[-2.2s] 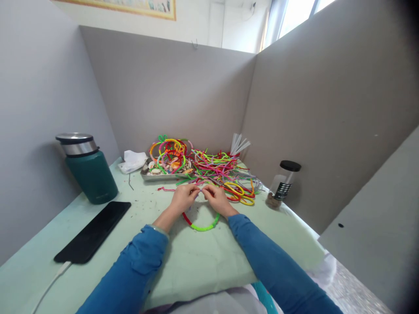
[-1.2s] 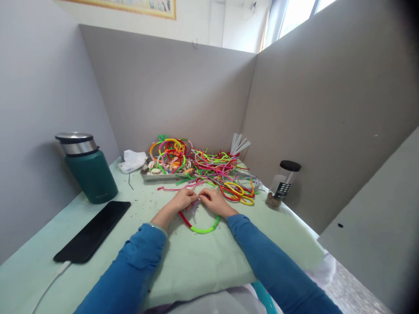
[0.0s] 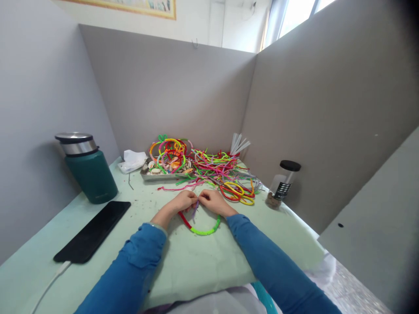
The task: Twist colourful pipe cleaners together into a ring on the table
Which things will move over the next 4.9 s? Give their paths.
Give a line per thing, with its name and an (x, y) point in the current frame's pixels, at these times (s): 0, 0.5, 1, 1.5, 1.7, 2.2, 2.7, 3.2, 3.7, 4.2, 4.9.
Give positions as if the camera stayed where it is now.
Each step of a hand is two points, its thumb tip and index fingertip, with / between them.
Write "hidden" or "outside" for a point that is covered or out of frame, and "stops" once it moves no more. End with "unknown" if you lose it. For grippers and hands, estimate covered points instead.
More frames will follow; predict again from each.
left hand: (199, 200)/(195, 206) (198, 201)/(195, 205) (194, 204)/(197, 203) (201, 200)/(197, 204) (200, 199)/(196, 204) (200, 197)/(195, 205) (201, 196)/(196, 204) (201, 196)/(196, 203) (199, 194)/(197, 197) (198, 195)/(200, 196) (196, 197)/(201, 196)

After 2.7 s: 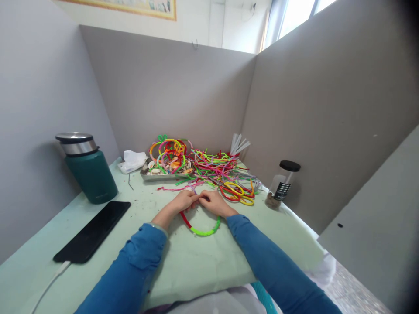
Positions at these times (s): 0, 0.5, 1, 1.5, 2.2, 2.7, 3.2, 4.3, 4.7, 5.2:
left hand: (201, 196)/(195, 204) (201, 196)/(196, 203) (199, 195)/(197, 197) stops

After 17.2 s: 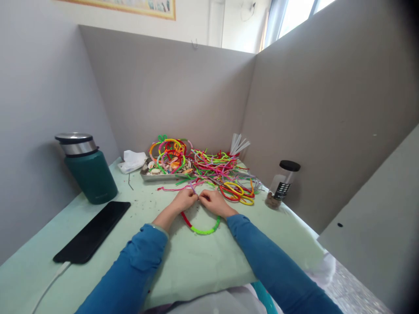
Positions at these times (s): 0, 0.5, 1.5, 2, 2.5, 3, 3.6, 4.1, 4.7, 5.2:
left hand: (195, 197)/(194, 201) (197, 195)/(195, 198) (197, 195)/(199, 195) (198, 195)/(198, 196) (197, 196)/(198, 198) stops

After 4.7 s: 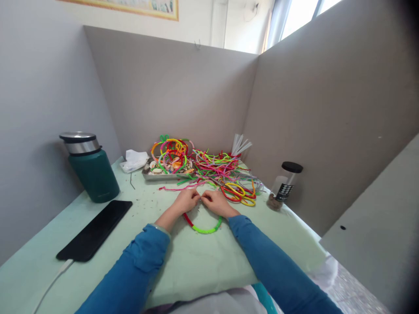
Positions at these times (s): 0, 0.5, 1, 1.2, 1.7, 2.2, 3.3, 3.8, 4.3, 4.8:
left hand: (198, 197)/(199, 202) (198, 197)/(199, 201) (197, 197)/(200, 193) (197, 197)/(200, 195) stops

